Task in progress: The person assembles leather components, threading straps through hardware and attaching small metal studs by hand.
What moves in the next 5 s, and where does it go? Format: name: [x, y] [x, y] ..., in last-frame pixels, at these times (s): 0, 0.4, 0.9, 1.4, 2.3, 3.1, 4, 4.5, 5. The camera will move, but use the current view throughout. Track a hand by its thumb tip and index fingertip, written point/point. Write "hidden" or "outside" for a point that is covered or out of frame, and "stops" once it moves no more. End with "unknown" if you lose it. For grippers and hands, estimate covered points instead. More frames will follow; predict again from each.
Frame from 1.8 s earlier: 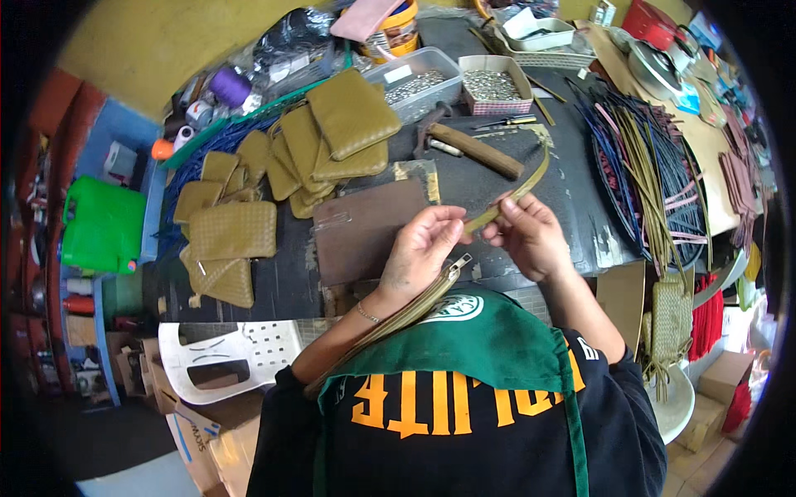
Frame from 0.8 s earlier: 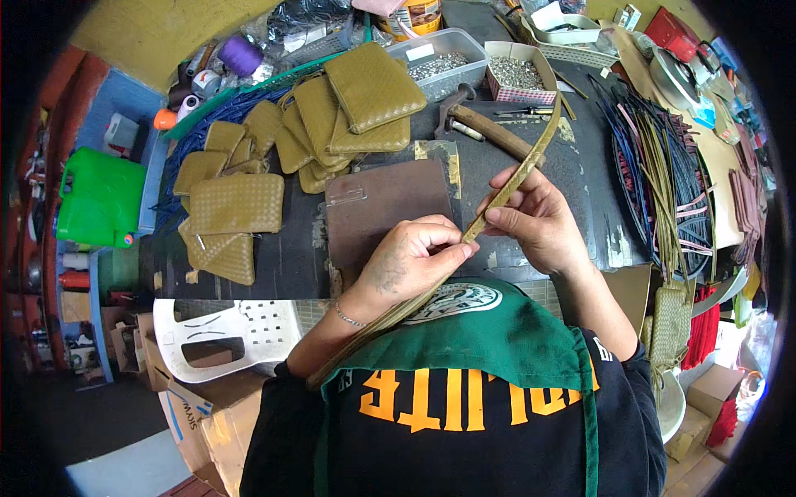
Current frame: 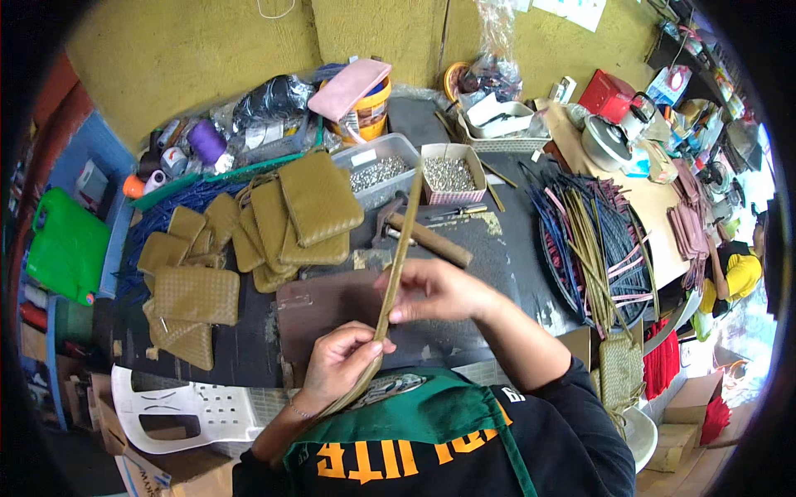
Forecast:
olive woven leather strap: [402, 255] [385, 252] [394, 232] [374, 252] [396, 265] [412, 292] [519, 298] [518, 360] [509, 362]
olive woven zip pouch: [348, 393] [347, 382] [334, 407] [326, 400] [311, 423] [316, 425] [295, 436] stops
left hand: [379, 344]/[385, 346] [372, 332]/[379, 331] [387, 318]/[392, 320] [368, 312]/[374, 315] [377, 334]/[373, 326] [388, 344]/[381, 345] [394, 367]/[387, 362] [376, 368]/[377, 360] [368, 369]/[368, 364]
right hand: [392, 319]/[380, 293] [450, 182]/[455, 179] [452, 175]/[457, 176] [449, 197]/[446, 196] [389, 331]/[385, 324] [405, 317]/[401, 281] [424, 283]/[417, 277] [405, 356]/[411, 345] [402, 364]/[404, 355]

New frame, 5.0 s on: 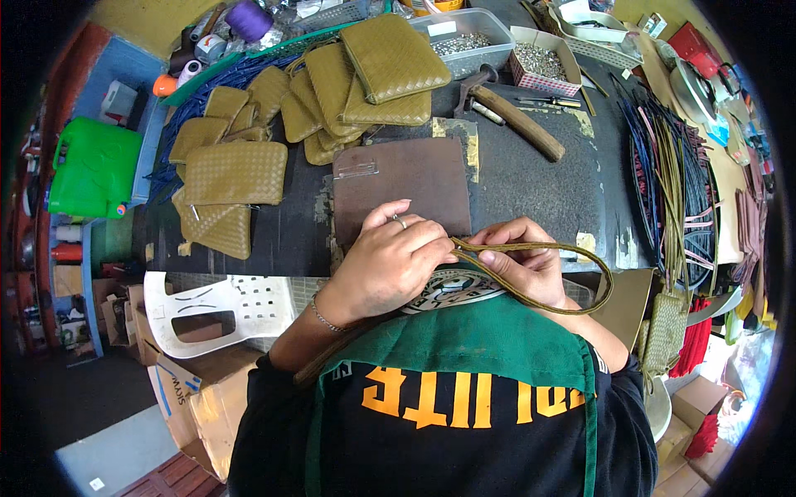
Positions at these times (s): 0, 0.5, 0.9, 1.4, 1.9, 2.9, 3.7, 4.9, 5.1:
olive woven leather strap: [609, 281] [608, 296] [622, 281] [613, 319] [587, 344] [641, 218] [631, 197] [634, 323] [637, 318]
olive woven zip pouch: [342, 344] [342, 345] [340, 346] [347, 341] [351, 346] [344, 337] [362, 343] [336, 343] [339, 345]
left hand: [442, 259]/[444, 253] [447, 253]/[448, 236] [454, 264]/[453, 249] [458, 271]/[459, 259] [464, 273]/[464, 260] [448, 238]/[449, 219] [451, 226]/[451, 208] [465, 266]/[468, 252] [461, 270]/[476, 255]
right hand: [487, 258]/[491, 247] [486, 265]/[485, 247] [470, 266]/[479, 238] [477, 275]/[489, 260] [482, 278]/[491, 265] [483, 74]/[473, 56] [460, 39]/[459, 39] [502, 271]/[504, 260] [500, 269]/[496, 258]

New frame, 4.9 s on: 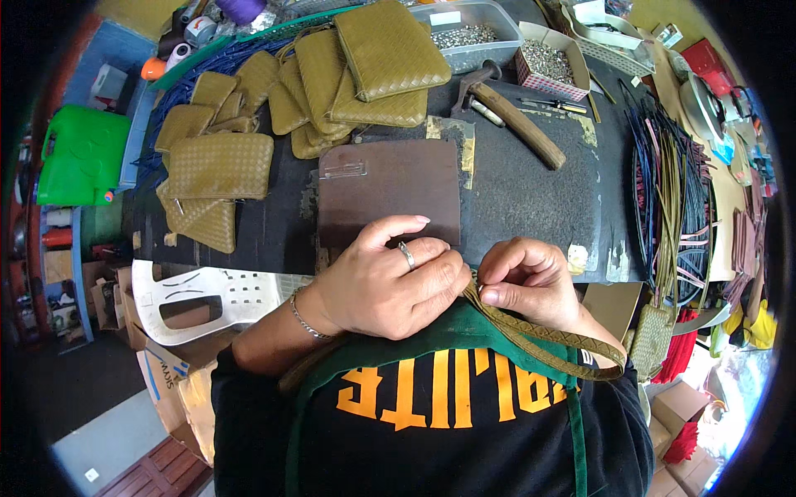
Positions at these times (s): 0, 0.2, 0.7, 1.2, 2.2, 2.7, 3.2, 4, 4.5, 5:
olive woven leather strap: [616, 363] [619, 357] [627, 352] [590, 139] [581, 196] [587, 212] [574, 212] [571, 273] [567, 272] [568, 309]
olive woven zip pouch: [317, 360] [320, 362] [326, 358] [354, 322] [304, 370] [303, 373] [305, 366] [301, 376] stops
small silver stud cap: hidden hidden [478, 272] [454, 236] [421, 188] [421, 188] [421, 188] [416, 186] hidden hidden
left hand: [450, 288]/[455, 273] [446, 290]/[462, 276] [449, 279]/[455, 268] [462, 265]/[459, 256] [418, 253]/[420, 238] [424, 261]/[430, 240] [428, 271]/[431, 255] [419, 286]/[425, 275] stops
right hand: [487, 295]/[491, 284] [486, 292]/[482, 281] [482, 289]/[472, 271] [474, 254]/[472, 243] [464, 252]/[454, 226] [471, 265]/[458, 238] [469, 267]/[458, 244] [438, 186]/[427, 174] [438, 219]/[435, 214] [447, 273]/[439, 264]

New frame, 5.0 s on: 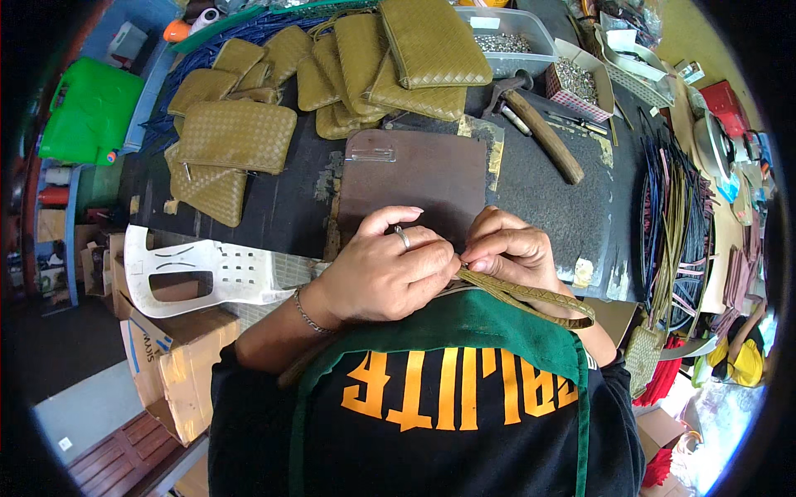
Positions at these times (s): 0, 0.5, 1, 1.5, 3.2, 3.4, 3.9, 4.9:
olive woven leather strap: [585, 314] [585, 320] [620, 263] [624, 209] [630, 343] [637, 310] [602, 176] [569, 141]
olive woven zip pouch: [308, 360] [309, 360] [317, 348] [320, 352] [321, 358] [323, 349] [344, 325] [341, 322]
left hand: [447, 274]/[447, 267] [444, 275]/[446, 268] [445, 263]/[444, 249] [469, 273]/[469, 200] [459, 303]/[463, 239] [461, 289]/[468, 240] [455, 242]/[457, 256] [449, 240]/[449, 229]
right hand: [471, 269]/[466, 259] [472, 272]/[466, 263] [453, 267]/[454, 246] [452, 247]/[454, 231] [453, 281]/[456, 263] [455, 274]/[459, 254] [488, 238]/[476, 215] [476, 209]/[472, 206]

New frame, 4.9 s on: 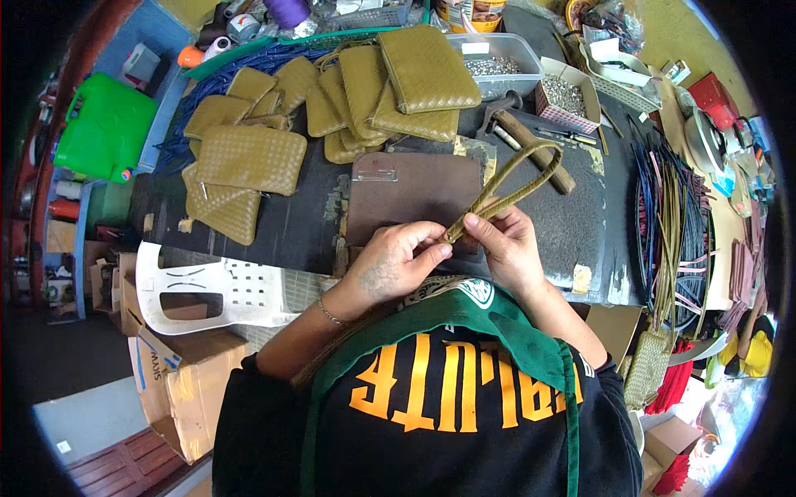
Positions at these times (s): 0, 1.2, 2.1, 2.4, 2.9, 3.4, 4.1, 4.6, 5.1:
olive woven leather strap: [552, 149] outside hidden hidden hidden hidden hidden hidden hidden
olive woven zip pouch: [348, 333] [411, 129] [400, 63] stops
olive woven zip pouch: [250, 159] [250, 159] [247, 169] [420, 169] [457, 194] [460, 218] [463, 239] [469, 257] [505, 229]
left hand: [448, 249]/[448, 240] outside [273, 166]/[270, 164] [376, 243]/[363, 229] [415, 260]/[403, 250] [413, 301]/[395, 282] [478, 199]/[480, 207] [492, 226]/[514, 199] [540, 280]/[550, 261]
right hand: [471, 219]/[468, 217] [433, 153]/[449, 108] [470, 224]/[468, 199] [472, 178]/[493, 102] [497, 174]/[503, 142] [512, 175]/[512, 170] [663, 276]/[664, 269] [666, 317]/[670, 316] [661, 256]/[666, 249]

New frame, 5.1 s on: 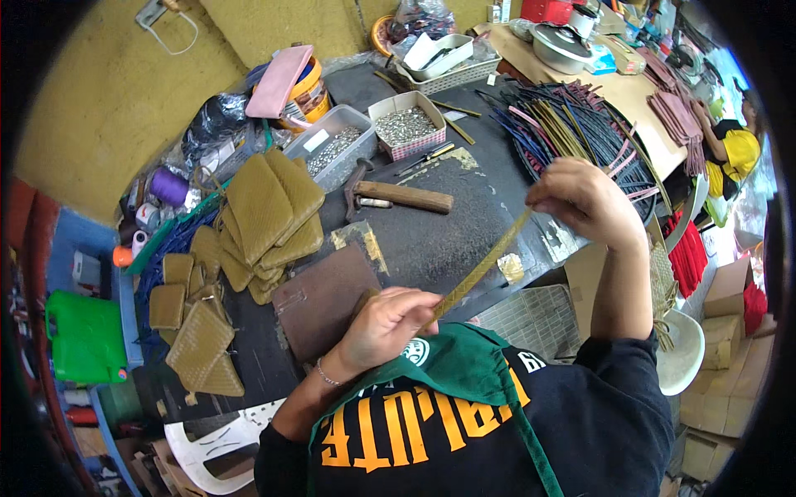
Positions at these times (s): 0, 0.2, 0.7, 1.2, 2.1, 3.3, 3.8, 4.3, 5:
olive woven zip pouch: [368, 304] [377, 317] [397, 346] [383, 323] [366, 337] hidden [339, 360] [338, 369] hidden
olive woven leather strap: [483, 265] [479, 251] [471, 231] [471, 230] [457, 217] [432, 208] [420, 224] [409, 207] [379, 216]
left hand: [437, 316]/[442, 292] [429, 307]/[441, 302] [414, 289]/[430, 289] [374, 294]/[382, 279] [377, 287]/[379, 266] [390, 302]/[387, 290] [383, 292]/[389, 286] [382, 294]/[389, 289] [382, 290]/[380, 291]
right hand: [541, 212]/[541, 201] [530, 197]/[529, 188] [531, 183]/[534, 171] [553, 186]/[559, 175] [543, 147]/[541, 143] [418, 236]/[405, 240] [406, 259]/[396, 248] [391, 274]/[381, 262] [404, 226]/[399, 215]

